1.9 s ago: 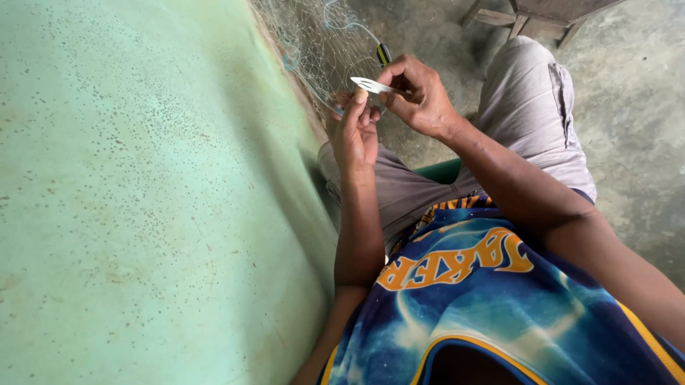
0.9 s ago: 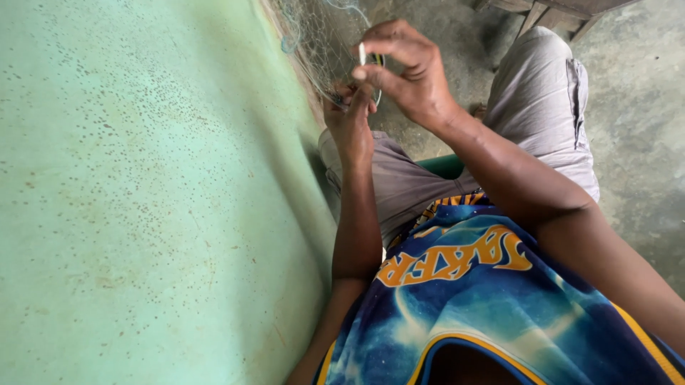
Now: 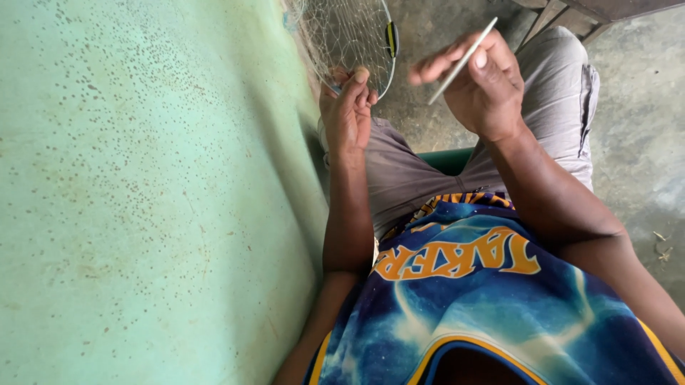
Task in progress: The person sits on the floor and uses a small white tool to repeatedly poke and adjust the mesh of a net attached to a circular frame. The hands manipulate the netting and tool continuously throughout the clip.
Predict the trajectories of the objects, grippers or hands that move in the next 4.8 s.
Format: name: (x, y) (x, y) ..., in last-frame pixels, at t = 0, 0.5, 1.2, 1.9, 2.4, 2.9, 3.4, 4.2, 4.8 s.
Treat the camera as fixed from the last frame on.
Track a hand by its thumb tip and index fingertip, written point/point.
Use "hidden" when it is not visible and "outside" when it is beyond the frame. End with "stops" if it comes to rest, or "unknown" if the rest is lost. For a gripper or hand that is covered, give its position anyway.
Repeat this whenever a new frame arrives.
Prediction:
white netting needle: (466, 58) (384, 71) (373, 70) (351, 72) (347, 66) (371, 70) (372, 73) (354, 74) (430, 91)
fishing net with rope and floats: (351, 45) (347, 43) (344, 45) (333, 33) (330, 32) (338, 39) (344, 41) (337, 32) (344, 46)
left hand: (363, 76)/(352, 82) (361, 77)/(346, 84) (363, 80)/(346, 79) (369, 78)/(359, 73) (372, 79)/(364, 71) (364, 79)/(350, 81) (362, 83)/(346, 85) (367, 78)/(357, 73) (365, 77)/(349, 81)
right hand: (466, 61)/(444, 63) (397, 73)/(388, 75) (379, 65)/(372, 65) (367, 60)/(356, 37) (345, 88)/(346, 40) (387, 71)/(383, 56) (381, 74)/(379, 58) (351, 74)/(347, 64) (432, 84)/(413, 99)

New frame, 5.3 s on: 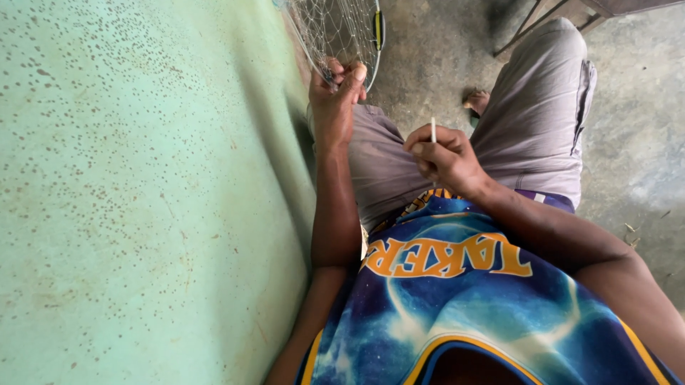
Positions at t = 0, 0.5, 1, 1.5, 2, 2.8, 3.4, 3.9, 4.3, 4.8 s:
white netting needle: (433, 137) (450, 151) (423, 179) (408, 191) (477, 90) (455, 115) (423, 131) (456, 155) (466, 143) (390, 106)
fishing net with rope and floats: (342, 34) (344, 42) (341, 45) (336, 44) (325, 29) (351, 41) (348, 81) (366, 66) (364, 66) (357, 85)
left hand: (361, 70)/(343, 73) (350, 71)/(343, 79) (355, 73)/(344, 82) (355, 72)/(338, 81) (320, 64)/(329, 54) (335, 96)/(340, 79) (343, 124)/(346, 111) (341, 121)/(339, 101) (351, 125)/(343, 105) (352, 139)/(350, 127)
right hand: (415, 148)/(407, 150) (430, 164)/(419, 168) (407, 183)/(397, 184) (400, 192)/(392, 192) (462, 103)/(450, 93) (472, 114)/(443, 94) (446, 125)/(440, 126) (469, 163)/(466, 153) (476, 152)/(473, 140) (412, 88)/(398, 90)

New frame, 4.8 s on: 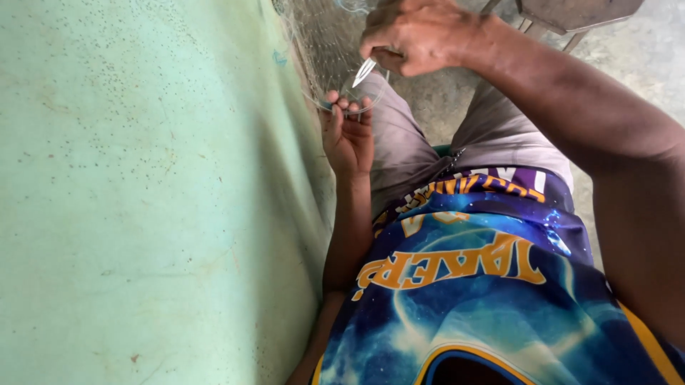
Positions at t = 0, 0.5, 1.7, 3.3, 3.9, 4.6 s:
white netting needle: (365, 71) (362, 88) (392, 95) hidden (347, 92) (332, 90)
fishing net with rope and floats: (337, 59) (329, 65) (333, 69) (323, 98) (326, 80) (322, 75)
right hand: (381, 53)/(370, 56) (366, 70)/(362, 78) (391, 104)/(374, 103) unknown

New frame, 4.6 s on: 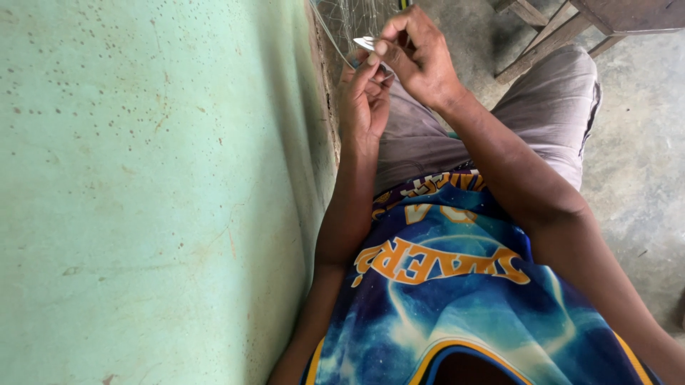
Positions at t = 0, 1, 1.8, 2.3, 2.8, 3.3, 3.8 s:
white netting needle: (368, 44) (434, 96) (406, 145) (416, 142) (466, 54) (470, 43) (397, 113)
fishing net with rope and floats: (355, 21) (372, 35) (364, 51) (360, 46) (356, 45) (355, 39) (365, 31)
left hand: (375, 60)/(368, 57) (375, 57)/(366, 52) (357, 79)/(362, 72) (369, 59)/(371, 76) (367, 68)/(368, 63) (355, 74)/(354, 66) (355, 77)/(353, 66)
right hand: (376, 42)/(386, 43) (423, 104)/(412, 108) (399, 152)/(394, 158) (407, 153)/(398, 161) (437, 77)/(427, 86) (440, 61)/(428, 68) (386, 119)/(377, 110)

